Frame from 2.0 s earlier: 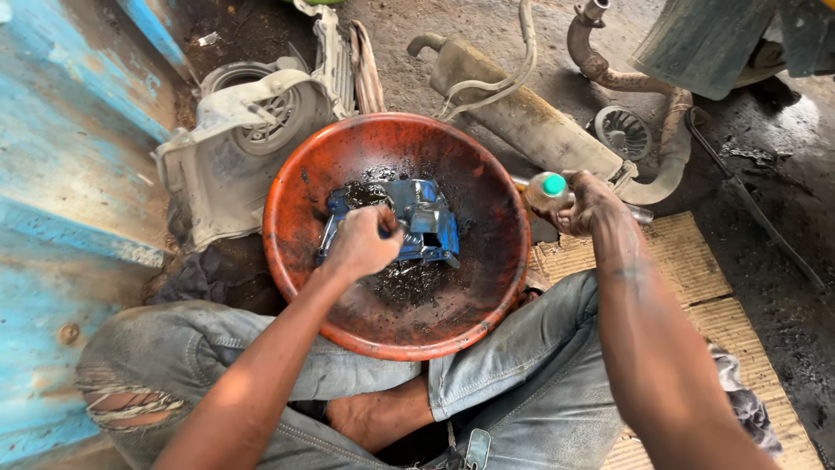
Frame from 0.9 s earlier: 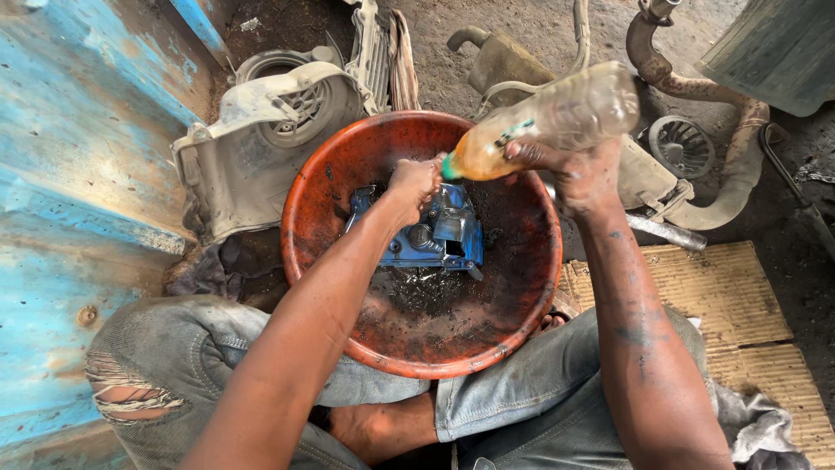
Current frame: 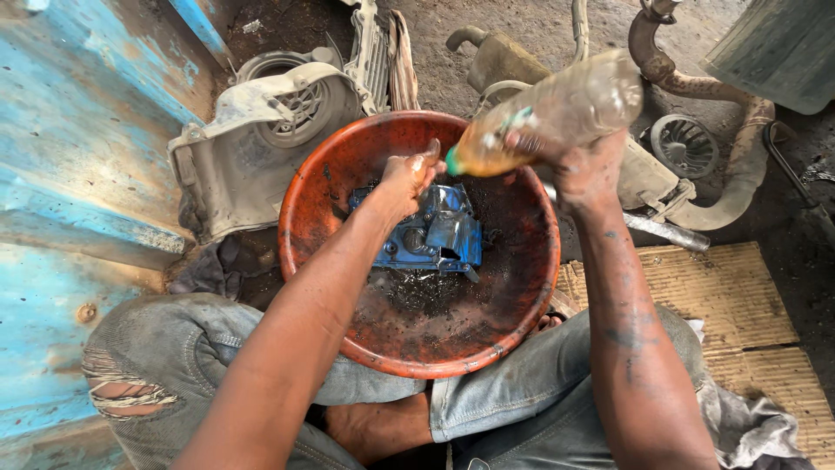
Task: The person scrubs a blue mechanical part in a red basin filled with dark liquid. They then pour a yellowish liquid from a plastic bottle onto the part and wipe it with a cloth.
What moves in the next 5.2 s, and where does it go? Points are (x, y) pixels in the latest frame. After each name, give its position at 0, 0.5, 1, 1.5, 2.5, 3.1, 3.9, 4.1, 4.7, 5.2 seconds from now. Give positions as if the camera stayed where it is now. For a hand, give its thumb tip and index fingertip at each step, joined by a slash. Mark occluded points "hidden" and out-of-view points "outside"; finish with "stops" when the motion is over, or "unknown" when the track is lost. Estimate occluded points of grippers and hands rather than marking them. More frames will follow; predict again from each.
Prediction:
blue metal engine cover: (421, 235) (421, 235) (421, 235) (421, 235) (424, 230) (416, 230) (407, 249) (409, 249) (408, 248) (397, 218)
plastic bottle with green cap: (548, 115) (549, 122) (552, 110) (548, 112) (575, 127) (553, 134) (458, 168) (466, 163) (457, 176) (490, 155)
left hand: (436, 148)/(438, 166) (412, 143)/(406, 156) (431, 171)/(424, 170) (397, 177)/(379, 184) (413, 187)/(399, 190) (390, 175)/(389, 190) (394, 191)/(383, 200) (390, 190)/(378, 198) (396, 185)/(389, 189) (398, 156)/(403, 160)
right hand: (510, 144)/(547, 103) (509, 143)/(551, 105) (528, 135)/(553, 102) (523, 132)/(549, 102) (535, 155)/(571, 116) (543, 169)/(549, 125) (426, 194)/(452, 156) (434, 182)/(464, 145) (441, 202)/(455, 159) (481, 196)/(492, 131)

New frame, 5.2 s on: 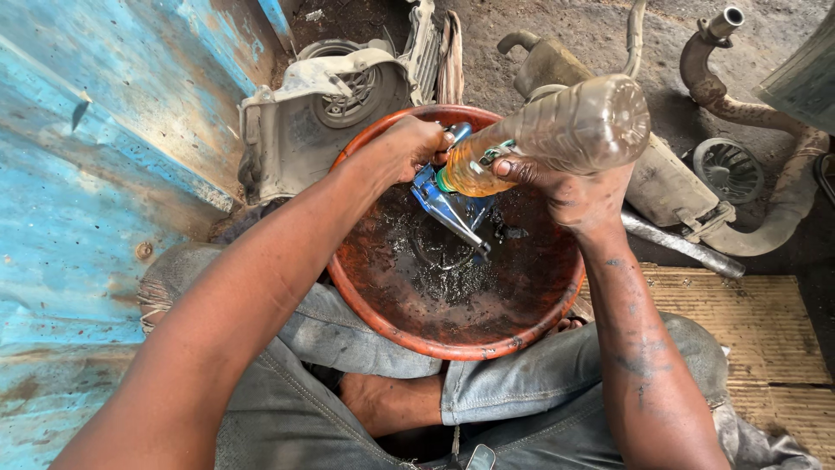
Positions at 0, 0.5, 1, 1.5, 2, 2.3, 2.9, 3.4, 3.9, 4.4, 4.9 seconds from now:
blue metal engine cover: (441, 198) (443, 190) (438, 193) (438, 193) (445, 180) (448, 174) (464, 147) (464, 160) (466, 195) (457, 213) (449, 213)
plastic bottle with green cap: (545, 137) (567, 124) (565, 135) (531, 181) (521, 186) (524, 185) (595, 189) (625, 197) (595, 177) (596, 159) (585, 151)
left hand: (448, 143)/(451, 148) (450, 134)/(451, 135) (439, 137)/(442, 141) (451, 149)/(439, 163) (456, 141)/(438, 158) (455, 139)/(437, 154) (455, 129)/(453, 152) (449, 128)/(450, 149) (444, 142)/(440, 164) (440, 158)/(435, 182) (464, 186)/(442, 208)
right hand: (533, 172)/(549, 118) (521, 156)/(556, 116) (575, 179)/(572, 116) (510, 217)/(527, 159) (521, 211)/(522, 164) (504, 219)/(520, 172) (551, 197)/(588, 182) (585, 205)/(616, 192) (566, 184)/(601, 158) (576, 181)/(590, 151) (553, 168)/(587, 147)

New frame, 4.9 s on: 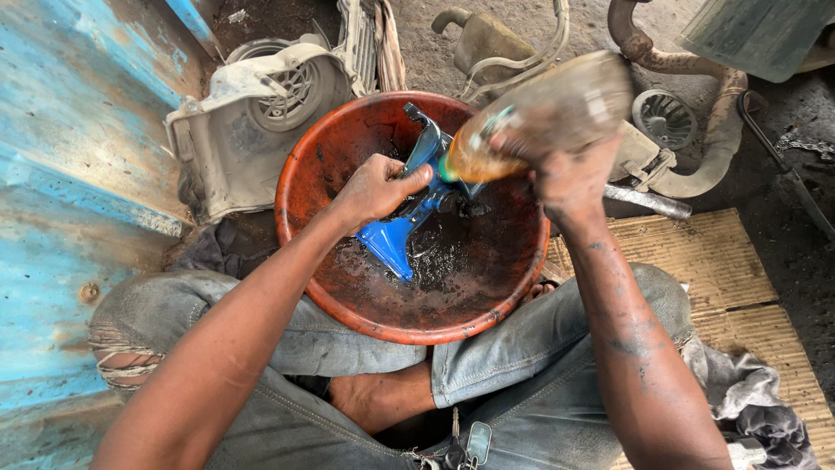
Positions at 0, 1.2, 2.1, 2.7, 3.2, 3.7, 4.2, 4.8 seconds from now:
blue metal engine cover: (417, 202) (418, 187) (411, 193) (416, 190) (392, 188) (395, 190) (399, 196) (402, 198)
plastic bottle with green cap: (539, 120) (545, 130) (528, 152) (523, 152) (565, 136) (560, 135) (539, 141) (564, 127)
left hand: (429, 173)/(410, 198) (389, 150)/(369, 170) (387, 153)/(370, 174) (411, 150)/(398, 177) (356, 151)/(368, 168) (358, 161)/(367, 177) (365, 169)/(357, 188) (369, 168)/(370, 185)
right hand: (512, 141)/(541, 117) (531, 160)/(540, 129) (510, 171)/(528, 147) (519, 179)/(528, 137) (570, 155)/(564, 124) (528, 152)/(557, 128) (530, 153)/(548, 126) (539, 141)/(573, 112)

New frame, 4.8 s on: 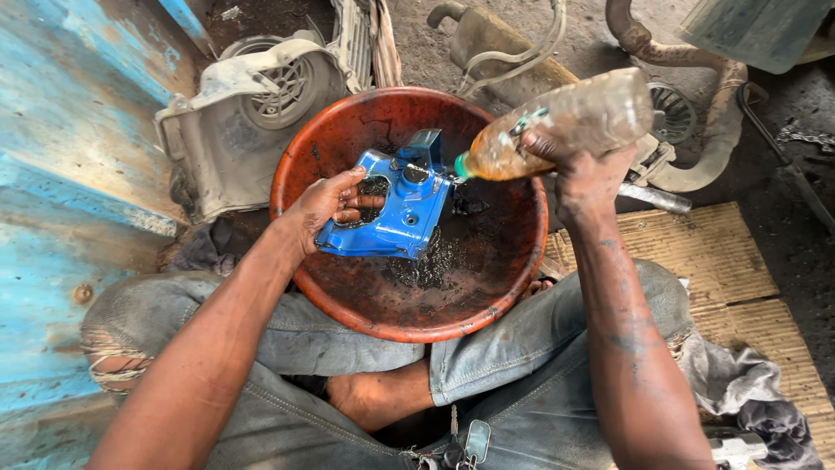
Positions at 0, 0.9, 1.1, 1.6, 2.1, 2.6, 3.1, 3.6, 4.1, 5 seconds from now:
blue metal engine cover: (395, 200) (413, 215) (422, 216) (422, 210) (411, 194) (422, 197) (435, 193) (443, 189) (443, 185) (439, 182)
plastic bottle with green cap: (557, 125) (526, 137) (531, 133) (550, 120) (563, 130) (554, 76) (562, 74) (582, 60) (584, 66) (594, 72)
left hand: (361, 170)/(363, 188) (401, 174)/(399, 200) (405, 173)/(406, 200) (412, 185)/(405, 202) (398, 203)/(401, 178) (404, 194)/(415, 171) (452, 182)/(437, 161) (453, 175)/(439, 156) (466, 157)/(444, 170) (453, 112)/(445, 148)
right hand: (531, 140)/(566, 109) (493, 147)/(514, 136) (496, 141)/(520, 131) (518, 132)/(560, 112) (556, 141)/(573, 121) (557, 86)/(561, 79) (571, 75)/(557, 71) (615, 43)/(603, 43) (617, 52)/(603, 56) (621, 50)/(607, 47)

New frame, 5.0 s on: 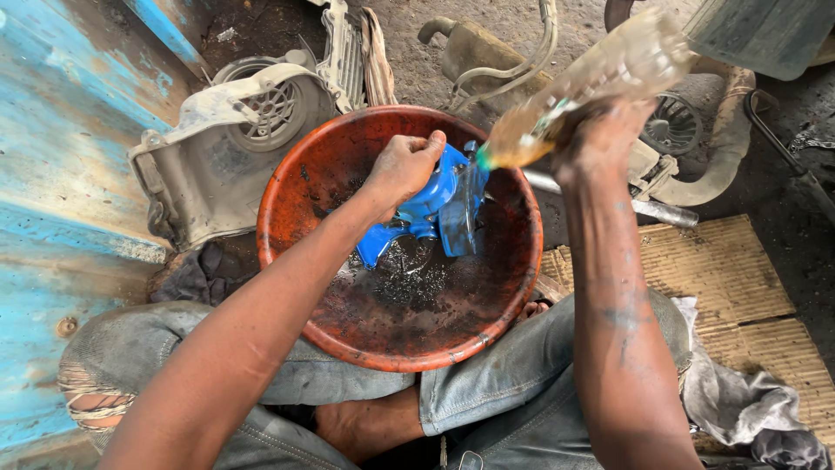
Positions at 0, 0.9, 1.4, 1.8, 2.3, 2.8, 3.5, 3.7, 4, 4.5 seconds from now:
blue metal engine cover: (428, 204) (422, 198) (420, 212) (433, 209) (413, 191) (422, 188) (426, 187) (423, 194) (420, 194) (418, 184)
plastic bottle with green cap: (584, 89) (556, 94) (518, 117) (528, 110) (551, 96) (563, 94) (616, 67) (593, 80) (601, 75) (600, 86)
left hand: (440, 132)/(433, 168) (420, 102)/(410, 122) (384, 115)/(383, 134) (377, 122)/(385, 141) (415, 118)/(402, 124) (431, 129)/(421, 135) (426, 131)/(399, 144) (438, 136)/(406, 143) (435, 144)/(407, 165) (419, 121)/(413, 128)
right hand: (612, 66)/(598, 62) (572, 94)/(580, 68) (508, 119)/(528, 99) (531, 104)/(527, 107) (580, 85)/(563, 95) (626, 79)/(598, 52) (679, 61)/(627, 53) (691, 46)/(642, 39) (657, 49)/(633, 46) (642, 76)/(641, 53)

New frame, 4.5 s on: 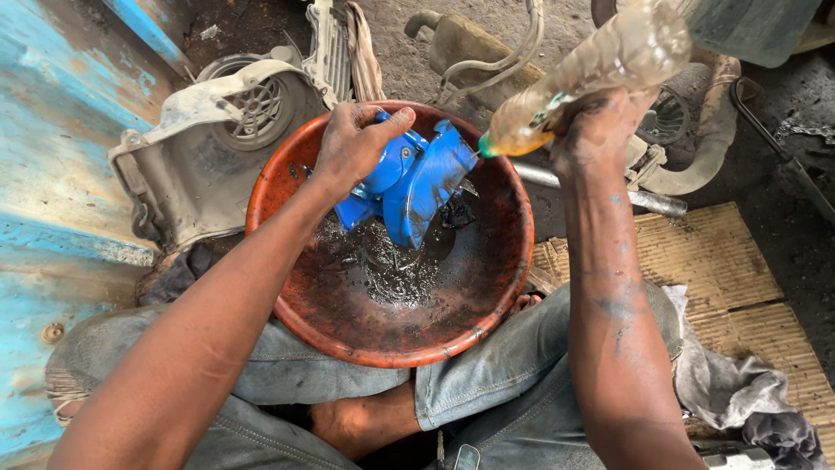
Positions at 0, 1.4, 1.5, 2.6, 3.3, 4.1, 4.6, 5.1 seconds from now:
blue metal engine cover: (407, 179) (408, 160) (409, 160) (403, 158) (416, 177) (373, 220) (402, 234) (417, 237)
plastic bottle with green cap: (587, 76) (575, 74) (561, 88) (533, 106) (604, 77) (531, 118) (500, 97) (478, 100)
left hand: (407, 115)/(401, 122) (400, 89)/(366, 102) (405, 90)/(373, 107) (395, 87)/(375, 116) (394, 105)/(384, 116) (366, 148)/(370, 167) (356, 144)/(387, 170) (363, 159)/(404, 177)
right hand: (629, 65)/(628, 42) (607, 40)/(581, 52) (611, 50)/(576, 53) (556, 115)/(528, 94) (643, 53)/(624, 76) (545, 109)/(547, 104) (513, 91)/(503, 91) (500, 86)/(490, 82)

